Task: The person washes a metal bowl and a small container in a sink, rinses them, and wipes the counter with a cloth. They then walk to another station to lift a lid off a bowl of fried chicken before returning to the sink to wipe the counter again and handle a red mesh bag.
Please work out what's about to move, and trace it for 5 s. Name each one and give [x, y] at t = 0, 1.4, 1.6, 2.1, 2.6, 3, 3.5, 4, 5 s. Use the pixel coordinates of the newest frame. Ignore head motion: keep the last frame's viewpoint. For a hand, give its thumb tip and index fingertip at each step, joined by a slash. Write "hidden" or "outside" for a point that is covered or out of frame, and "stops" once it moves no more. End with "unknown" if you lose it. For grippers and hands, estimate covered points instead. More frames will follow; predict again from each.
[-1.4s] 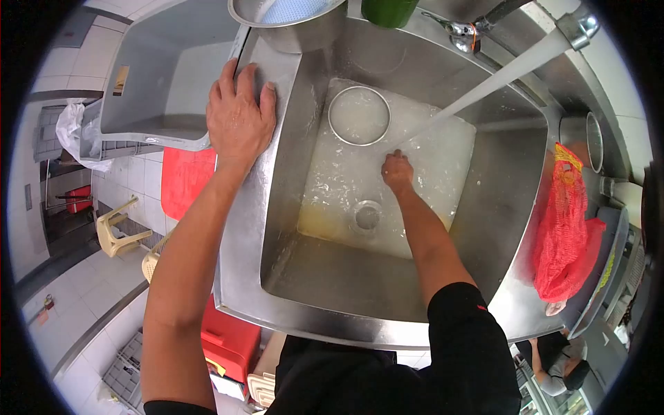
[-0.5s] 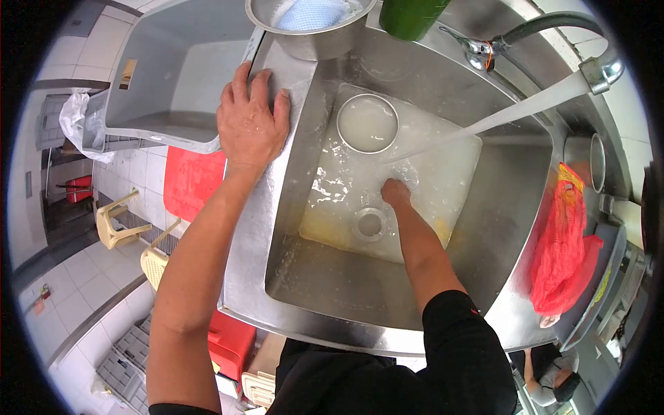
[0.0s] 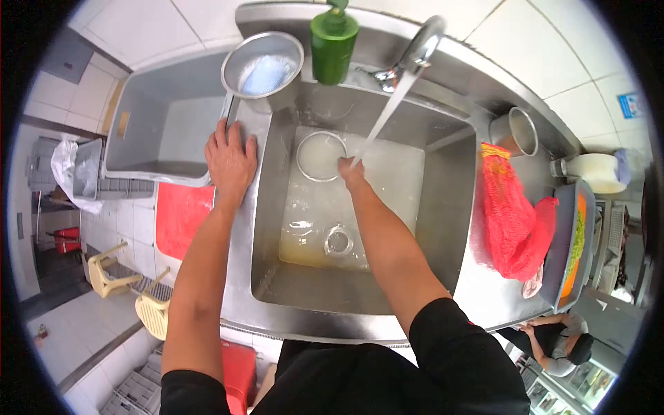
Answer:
small shallow metal bowl: [322, 157] [376, 163] [374, 166] [328, 164] [344, 168] [315, 135] [307, 154] [279, 184] [272, 164]
blue and green sponge: [266, 75] [266, 75] [266, 75] [266, 75] [266, 75] [266, 75] [266, 75] [251, 54] [361, 181]
left hand: [250, 138]/[237, 122] [354, 137]/[355, 126] [349, 142]/[346, 140] [345, 128]/[346, 130] [342, 168]/[348, 161] [326, 148]/[333, 146] [334, 161]/[340, 139] [311, 191]/[308, 170] [309, 187]/[297, 152]
right hand: [347, 157]/[346, 160] [348, 109]/[352, 117] [356, 97]/[359, 108] [355, 108]/[353, 115] [350, 106]/[347, 119] [347, 113]/[356, 125] [278, 71]/[290, 81] [254, 58]/[256, 41] [352, 172]/[354, 175]

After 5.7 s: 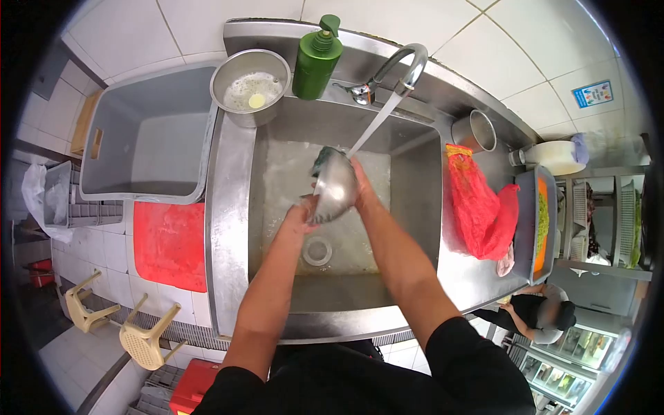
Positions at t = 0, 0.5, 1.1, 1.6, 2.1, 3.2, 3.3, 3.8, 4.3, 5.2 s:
small shallow metal bowl: [334, 187] [318, 215] [320, 184] [337, 169] [329, 173] [362, 157] [359, 154] [339, 152] [330, 181] [329, 169]
blue and green sponge: [325, 161] [309, 167] [257, 93] stops
left hand: [320, 194]/[326, 193] [316, 228]/[318, 235] [305, 204]/[302, 190] [319, 166]/[312, 154] [317, 188]/[307, 164] [332, 162]/[335, 150] [327, 159]/[326, 149] [312, 156]/[315, 155] [279, 171]/[289, 177] [315, 183]/[316, 178]
right hand: [336, 159]/[319, 165] [309, 179]/[314, 164] [323, 126]/[323, 141] [314, 150]/[314, 152] [330, 136]/[325, 140] [340, 116]/[327, 133] [334, 112]/[323, 121] [362, 167]/[365, 161] [354, 195]/[353, 183] [347, 146]/[351, 140]

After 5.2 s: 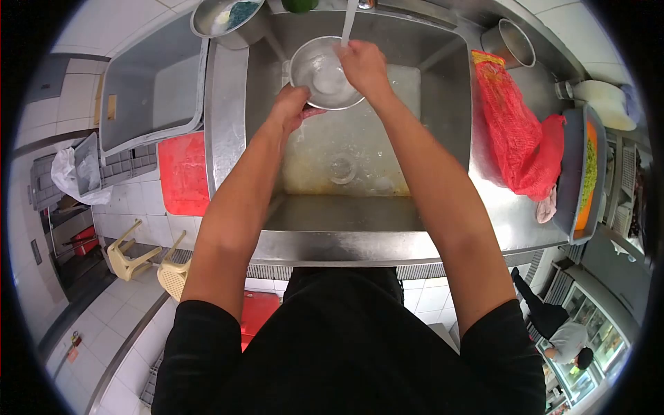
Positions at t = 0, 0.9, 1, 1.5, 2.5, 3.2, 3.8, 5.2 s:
small shallow metal bowl: [326, 74] [400, 118] [423, 146] [339, 89] [342, 60] [372, 182] [352, 75] [396, 125]
left hand: [312, 91]/[317, 87] [393, 122]/[380, 104] [411, 151]/[400, 124] [343, 75]/[342, 61] [321, 77]/[318, 58] [352, 165]/[384, 157] [341, 51]/[346, 35] [382, 121]/[386, 97]
right hand: [339, 47]/[346, 41] [343, 46]/[322, 37] [344, 48]/[323, 37] [315, 30]/[316, 47] [338, 61]/[343, 64] [343, 42]/[351, 49] [317, 16]/[315, 31] [458, 155]/[453, 155]

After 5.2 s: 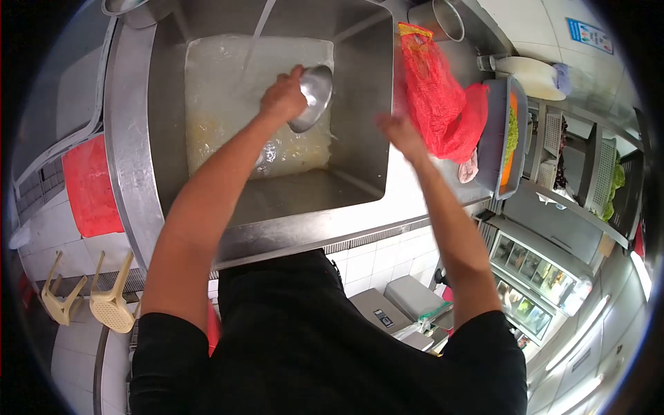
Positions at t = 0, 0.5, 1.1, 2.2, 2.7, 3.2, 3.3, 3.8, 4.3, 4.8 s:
small shallow metal bowl: [311, 99] [287, 28] [275, 44] [270, 43] [283, 79] [283, 60] [290, 64] [309, 61] outside [278, 58]
left hand: [296, 95]/[300, 70] [260, 30]/[257, 8] [253, 45]/[252, 27] [258, 31]/[259, 20] [262, 84]/[262, 66] [259, 59]/[259, 53] [264, 58]/[261, 50] [278, 44]/[282, 36] [264, 13]/[273, 8] [263, 23]/[269, 15]
right hand: [379, 125]/[374, 125] [354, 150]/[347, 153] outside outside outside/[236, 2] outside outside outside outside outside/[244, 8]

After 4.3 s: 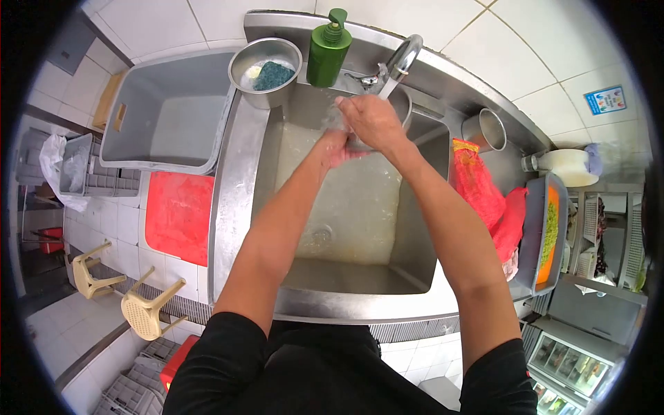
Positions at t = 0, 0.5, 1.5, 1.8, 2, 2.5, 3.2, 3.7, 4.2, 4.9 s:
small shallow metal bowl: [388, 114] [361, 164] [359, 140] [232, 82] [188, 109] [203, 127] stops
left hand: [355, 128]/[361, 124] [352, 133]/[356, 125] [333, 137]/[347, 118] [205, 113]/[204, 88] [177, 126]/[178, 120] [346, 100]/[353, 101] [292, 155]/[299, 143] [283, 166]/[283, 156] [279, 164]/[282, 155] unknown
right hand: [346, 106]/[352, 115] [349, 121]/[345, 127] [353, 87]/[350, 100] [371, 91]/[369, 108] [349, 110]/[346, 123] [358, 107]/[355, 116] [352, 190]/[354, 188] [336, 204]/[335, 205] [333, 201]/[333, 202] [333, 199]/[333, 200]

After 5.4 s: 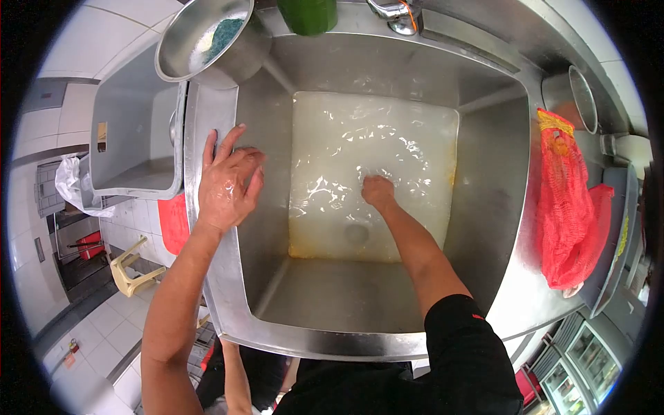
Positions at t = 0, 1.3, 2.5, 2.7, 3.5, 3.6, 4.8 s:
right hand: [368, 188]/[369, 187] [377, 190]/[374, 178] [364, 197]/[357, 192] [381, 167]/[377, 157] [373, 182]/[374, 166] [357, 186]/[354, 173] [594, 93]/[588, 95]

